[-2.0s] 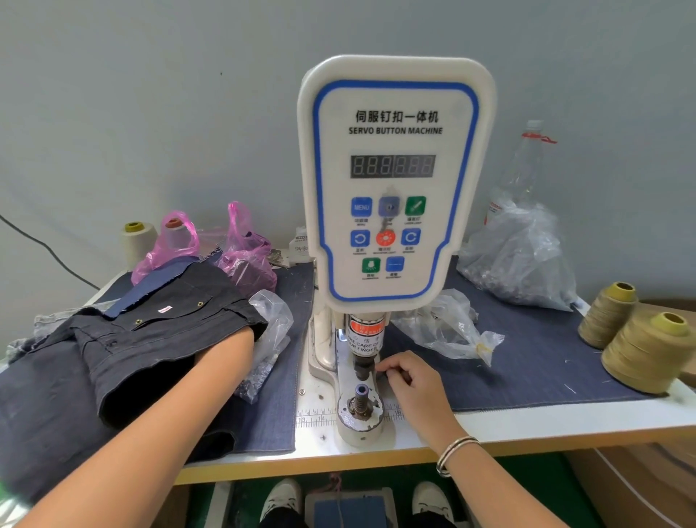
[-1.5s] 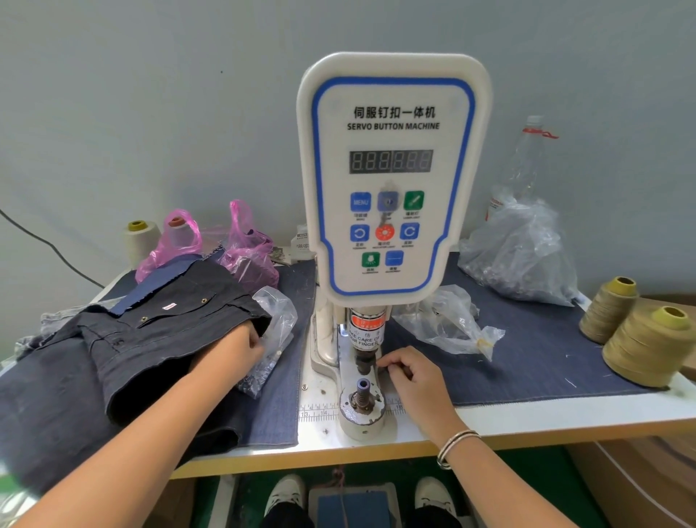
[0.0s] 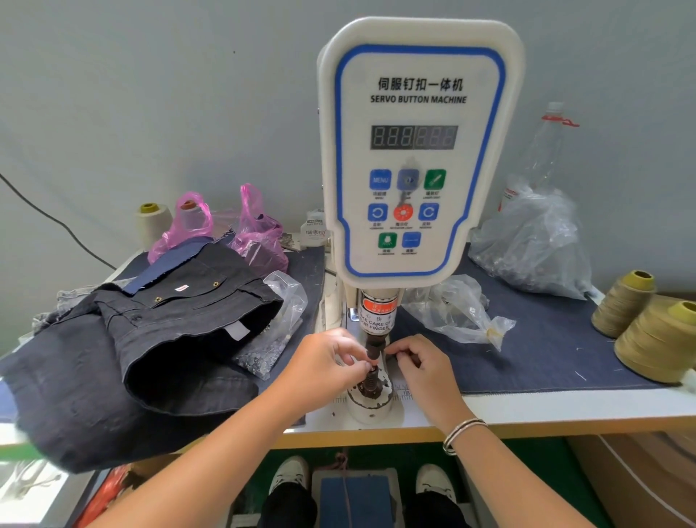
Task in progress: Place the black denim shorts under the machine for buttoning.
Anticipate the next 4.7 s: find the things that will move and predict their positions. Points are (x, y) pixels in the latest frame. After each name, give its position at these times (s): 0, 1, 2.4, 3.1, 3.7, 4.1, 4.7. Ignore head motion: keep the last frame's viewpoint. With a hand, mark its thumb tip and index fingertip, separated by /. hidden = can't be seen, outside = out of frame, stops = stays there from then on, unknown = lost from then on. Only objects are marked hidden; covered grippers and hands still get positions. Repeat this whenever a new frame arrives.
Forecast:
black denim shorts with navy fabric strip: (147, 343) (131, 336) (162, 355) (135, 394) (266, 459) (302, 454) (293, 438)
left hand: (371, 364)/(377, 366) (247, 334)/(240, 296) (151, 221)/(145, 245) (157, 269)/(164, 279) (307, 382)/(284, 390) (304, 377)/(297, 381) (308, 346)/(311, 353)
right hand: (399, 354)/(386, 354) (402, 366)/(390, 374) (192, 310)/(174, 292) (168, 298)/(204, 313) (372, 428)/(323, 365) (398, 429)/(393, 390) (344, 449)/(351, 410)

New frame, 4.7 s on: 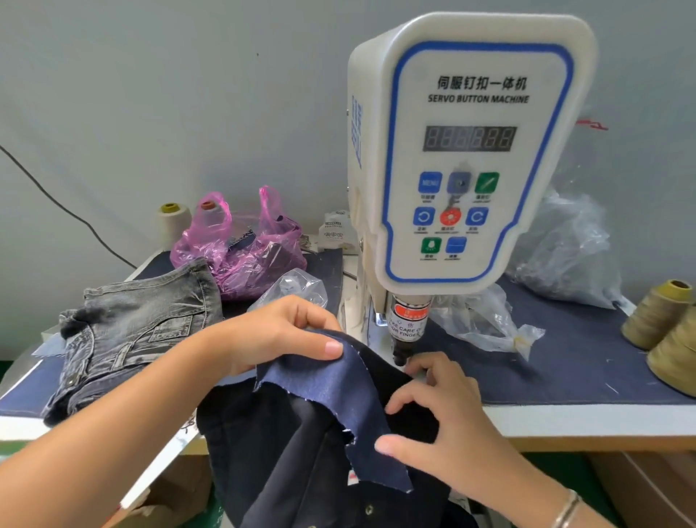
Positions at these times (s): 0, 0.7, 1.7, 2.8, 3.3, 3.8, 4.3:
black denim shorts with navy fabric strip: (326, 446) (314, 448) (350, 456) (370, 453) stops
left hand: (339, 352)/(341, 358) (329, 363)/(329, 367) (326, 382)/(309, 389) (362, 364)/(368, 374) (356, 365)/(372, 367) (367, 365)/(350, 379) (370, 370)/(349, 380)
right hand: (374, 459)/(379, 417) (414, 404)/(418, 419) (418, 386)/(429, 399) (420, 366)/(417, 356) (418, 370)/(416, 358) (418, 368)/(424, 358) (419, 370)/(426, 357)

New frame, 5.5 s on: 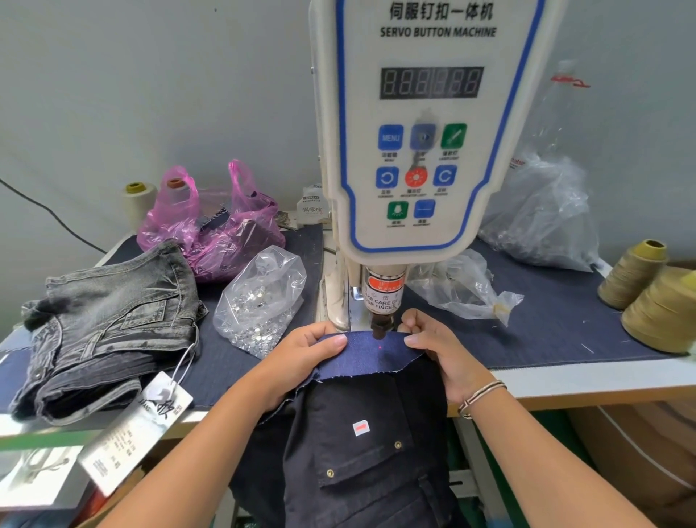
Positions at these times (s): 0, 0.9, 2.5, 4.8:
black denim shorts with navy fabric strip: (359, 435) (359, 433) (211, 345) (118, 303)
left hand: (347, 339)/(340, 354) (350, 343)/(340, 353) (18, 157)/(51, 159) unknown
right hand: (405, 342)/(411, 332) (404, 342)/(413, 333) (199, 182)/(173, 160) unknown

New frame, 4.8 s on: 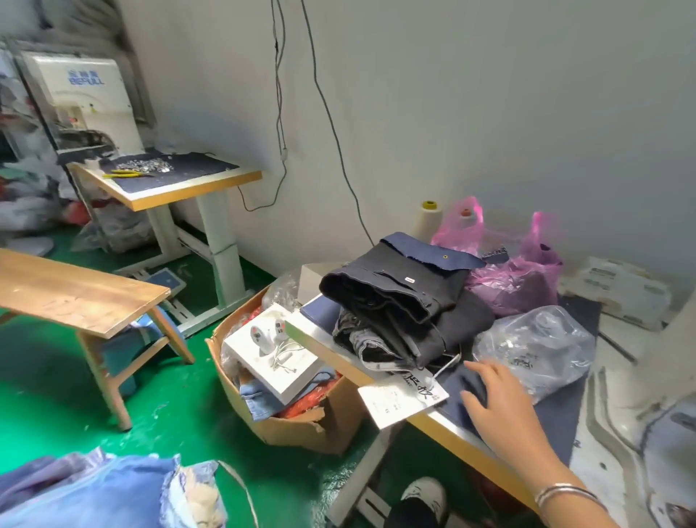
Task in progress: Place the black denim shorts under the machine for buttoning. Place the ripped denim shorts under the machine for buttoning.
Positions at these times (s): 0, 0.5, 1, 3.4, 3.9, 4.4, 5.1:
ripped blue denim shorts: (103, 499) (103, 499) hidden (540, 384) (380, 336) (407, 341) (388, 317)

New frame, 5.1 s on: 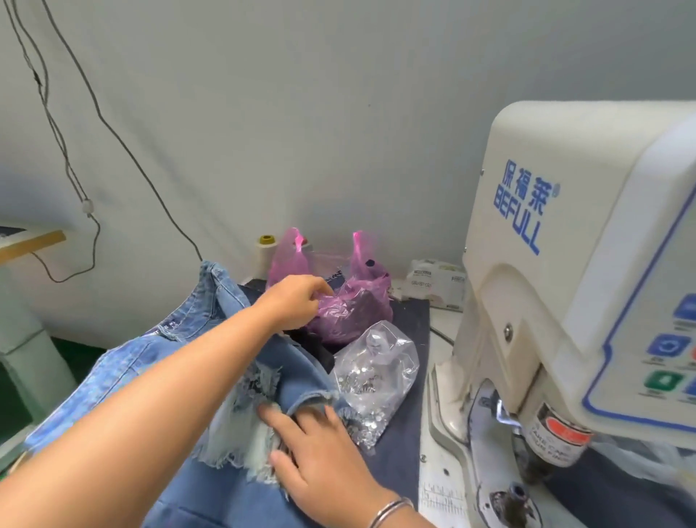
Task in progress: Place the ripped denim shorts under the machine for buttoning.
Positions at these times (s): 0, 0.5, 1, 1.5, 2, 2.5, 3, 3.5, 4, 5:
navy fabric strip: hidden hidden hidden hidden hidden (332, 230) (324, 455) (293, 403) (256, 390) (241, 393)
left hand: (310, 298)/(331, 293) (319, 298)/(329, 296) (327, 292)/(323, 290) (330, 289)/(325, 284) (331, 274)/(329, 278) (313, 226)/(330, 184) (320, 427)/(343, 372) (299, 349)/(312, 350) (230, 340)/(217, 296) (315, 403)/(322, 387)
right hand: (271, 443)/(258, 394) (261, 482)/(258, 413) (257, 477)/(259, 423) (259, 462)/(241, 422) (280, 440)/(274, 412) (291, 433)/(278, 403) (337, 386)/(320, 394) (292, 356)/(281, 302) (391, 390)/(379, 391) (371, 363)/(371, 370)

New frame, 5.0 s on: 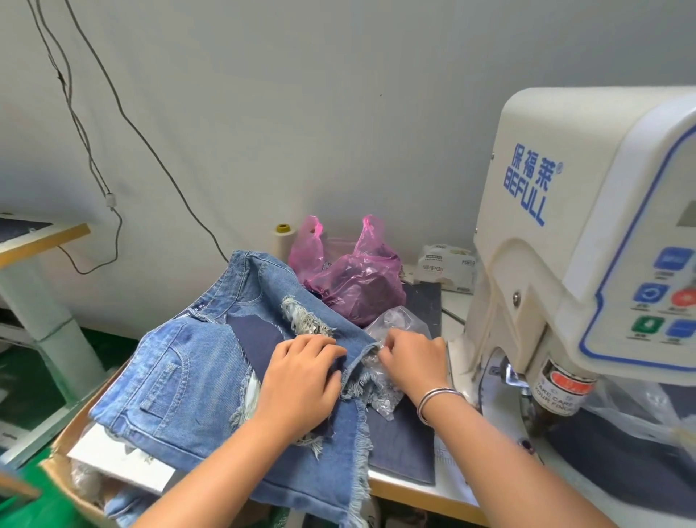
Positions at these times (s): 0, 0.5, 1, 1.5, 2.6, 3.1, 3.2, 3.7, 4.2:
small metal rivet: hidden (388, 363) (511, 453) (521, 442) stops
left hand: (338, 373)/(343, 359) (337, 385)/(347, 371) (515, 465)/(529, 482) (516, 457)/(532, 442) (457, 423)/(479, 409) (447, 420)/(468, 404) (446, 420)/(466, 404) (448, 421)/(473, 404) (464, 426)/(488, 416)
right hand: (387, 339)/(387, 346) (389, 368)/(398, 376) (507, 458)/(511, 459) (519, 440)/(542, 451) (636, 380)/(630, 398) (594, 390)/(603, 378) (603, 369)/(613, 370) (603, 362)/(605, 359) (611, 367)/(610, 366)

